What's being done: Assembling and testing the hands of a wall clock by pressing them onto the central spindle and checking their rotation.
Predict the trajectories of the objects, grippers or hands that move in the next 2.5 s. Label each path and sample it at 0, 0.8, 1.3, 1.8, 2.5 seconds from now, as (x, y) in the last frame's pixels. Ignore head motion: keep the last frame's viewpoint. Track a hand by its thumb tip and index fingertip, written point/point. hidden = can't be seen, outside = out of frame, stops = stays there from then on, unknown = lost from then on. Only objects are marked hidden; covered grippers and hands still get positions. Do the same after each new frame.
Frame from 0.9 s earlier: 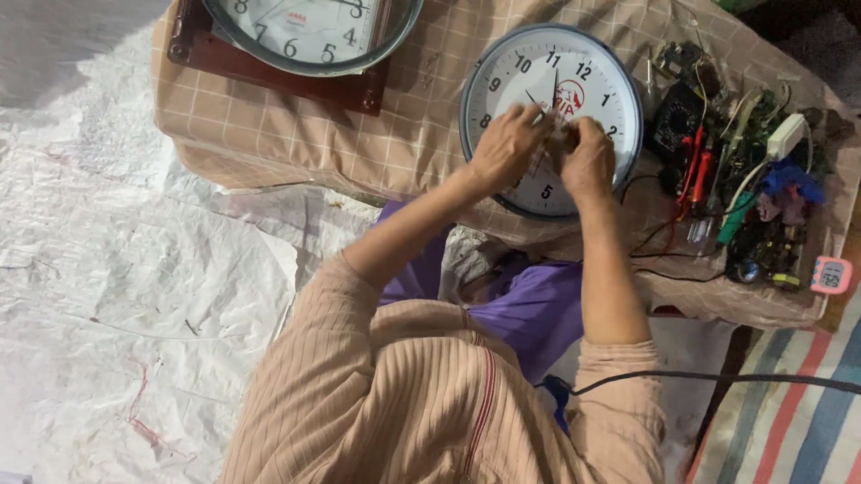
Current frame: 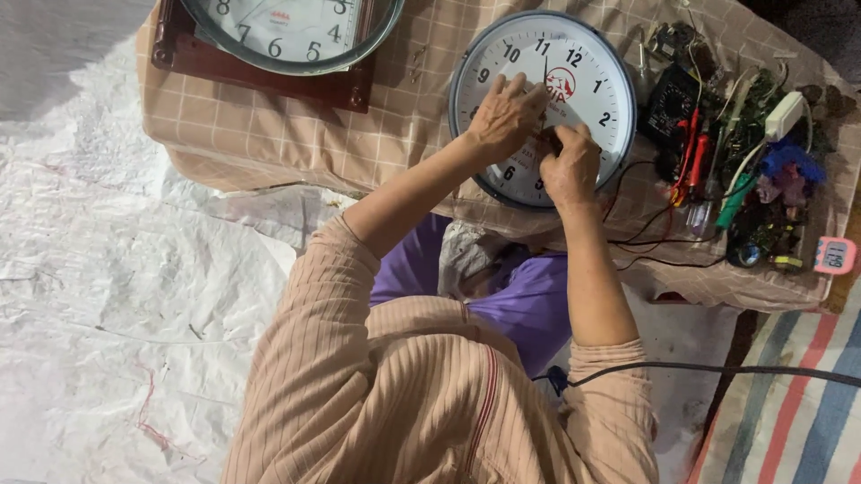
left hand: (533, 120)/(537, 102) (517, 129)/(524, 120) (519, 135)/(532, 107) (559, 152)/(578, 117) (528, 143)/(542, 123)
right hand: (557, 152)/(553, 137) (548, 113)/(546, 113) (549, 113)/(551, 115) (578, 128)/(584, 127) (558, 128)/(560, 128)

